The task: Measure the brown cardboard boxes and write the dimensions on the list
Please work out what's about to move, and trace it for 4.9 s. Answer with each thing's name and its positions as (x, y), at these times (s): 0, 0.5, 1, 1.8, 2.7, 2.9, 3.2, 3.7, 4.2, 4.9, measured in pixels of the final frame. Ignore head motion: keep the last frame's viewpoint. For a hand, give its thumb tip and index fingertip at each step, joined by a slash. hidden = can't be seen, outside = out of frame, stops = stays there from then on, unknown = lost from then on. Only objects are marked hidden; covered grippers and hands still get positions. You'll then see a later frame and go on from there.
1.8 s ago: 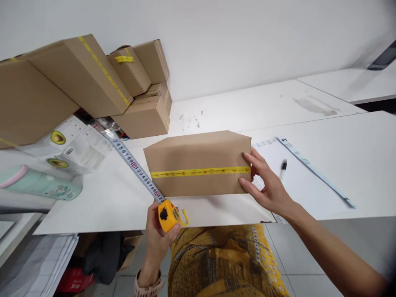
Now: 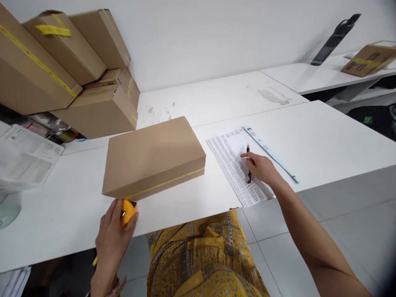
black and clear pen: (248, 163) (276, 160) (287, 142) (249, 118) (241, 122) stops
paper list with blue edge: (249, 167) (249, 167) (238, 193) (239, 186) stops
left hand: (133, 211)/(123, 197) (229, 209)/(238, 195) (252, 201)/(251, 173) (252, 180)/(243, 159) unknown
right hand: (247, 161)/(241, 158) (273, 161)/(264, 158) (280, 167)/(291, 151) (233, 137)/(236, 139) (232, 143)/(237, 145) stops

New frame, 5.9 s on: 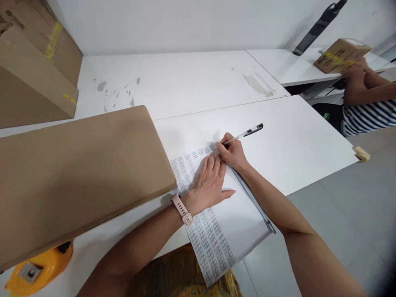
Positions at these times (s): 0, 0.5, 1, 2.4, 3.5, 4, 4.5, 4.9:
yellow tape measure: (40, 269) (40, 269) (40, 269) (40, 269) (39, 286) outside outside outside
black and clear pen: (241, 135) (242, 135) (243, 135) (243, 136) (205, 170) stops
right hand: (218, 145)/(223, 147) (218, 144)/(223, 147) (219, 144)/(224, 146) (219, 144)/(225, 147) (236, 142)/(227, 128) outside/(157, 277) unknown

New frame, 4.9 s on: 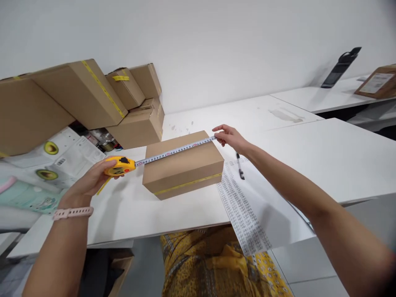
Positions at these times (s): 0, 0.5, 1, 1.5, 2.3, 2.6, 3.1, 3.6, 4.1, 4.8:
brown cardboard box with yellow tape: (183, 165) (183, 165) (183, 165) (183, 165) (183, 165) (183, 165) (183, 165) (175, 168) (180, 153) (175, 143)
yellow tape measure: (120, 166) (129, 162) (128, 162) (190, 239) (195, 219) (195, 219) (181, 246) (151, 224) (133, 190) (192, 205)
left hand: (121, 161)/(127, 161) (128, 157)/(137, 156) (130, 158)/(137, 155) (190, 244)/(195, 205) (195, 208)/(201, 201) (194, 210)/(201, 201) (192, 259)/(183, 223) (161, 219)/(143, 207) (141, 186)/(138, 172) (200, 203)/(196, 189)
right hand: (214, 135)/(213, 132) (204, 139)/(204, 145) (204, 140)/(210, 149) (185, 120)/(188, 130) (174, 141)/(180, 145) (172, 139)/(178, 145) (216, 132)/(212, 137) (210, 167)/(204, 153) (198, 119)/(202, 128) (183, 122)/(175, 117)

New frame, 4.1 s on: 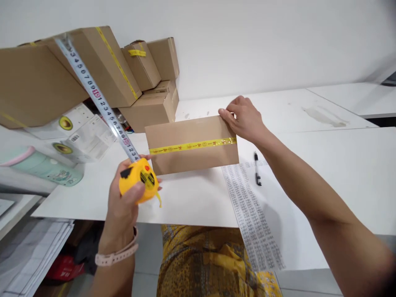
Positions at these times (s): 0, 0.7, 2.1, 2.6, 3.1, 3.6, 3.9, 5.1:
brown cardboard box with yellow tape: (192, 145) (188, 134) (182, 152) (179, 145) stops
yellow tape measure: (139, 181) (200, 206) (188, 234) (210, 260) (214, 243) (184, 200) (175, 190) (180, 192)
black and clear pen: (257, 168) (257, 168) (257, 168) (257, 168) (257, 168) (257, 165) (284, 169) (281, 152)
left hand: (148, 181)/(145, 163) (211, 208)/(207, 190) (195, 257)/(193, 205) (220, 290)/(219, 238) (220, 259)/(205, 203) (192, 203)/(186, 183) (203, 197)/(204, 180) unknown
right hand: (220, 108)/(223, 119) (202, 110)/(193, 103) (190, 146)/(189, 131) (268, 135)/(248, 128) (253, 193)/(254, 180) (257, 161)/(261, 162) (271, 155)/(263, 152) (252, 157)/(261, 162)

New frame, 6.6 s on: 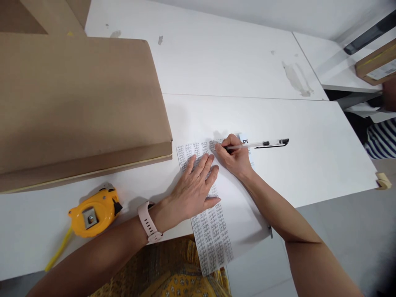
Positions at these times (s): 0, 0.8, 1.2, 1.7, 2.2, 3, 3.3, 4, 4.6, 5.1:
black and clear pen: (255, 145) (256, 145) (257, 144) (259, 145) (260, 145) (261, 144) (261, 144) (264, 143) (263, 144) (280, 165)
right hand: (216, 145)/(225, 151) (217, 144)/(226, 150) (217, 145)/(226, 150) (218, 144)/(226, 150) (218, 144)/(228, 150) (219, 145)/(228, 149) (219, 144)/(228, 149) (220, 144)/(229, 149) (220, 144)/(228, 149) (232, 135)/(233, 137)

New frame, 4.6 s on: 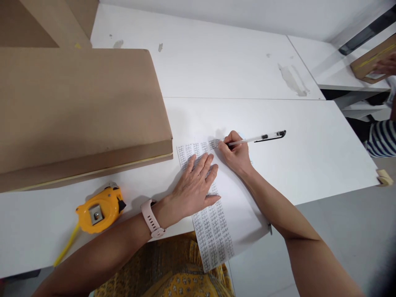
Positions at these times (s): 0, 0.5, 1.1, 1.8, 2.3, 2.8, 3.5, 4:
yellow tape measure: (100, 210) (100, 210) (106, 207) (98, 241) outside outside outside outside
black and clear pen: (254, 139) (267, 155) hidden hidden hidden hidden hidden hidden
paper list with blue edge: (222, 201) (220, 199) (233, 223) stops
left hand: (220, 197)/(216, 166) (220, 197)/(216, 166) (121, 220)/(106, 211) outside/(43, 261) unknown
right hand: (219, 143)/(227, 148) (230, 134)/(231, 136) (251, 135)/(248, 115) unknown

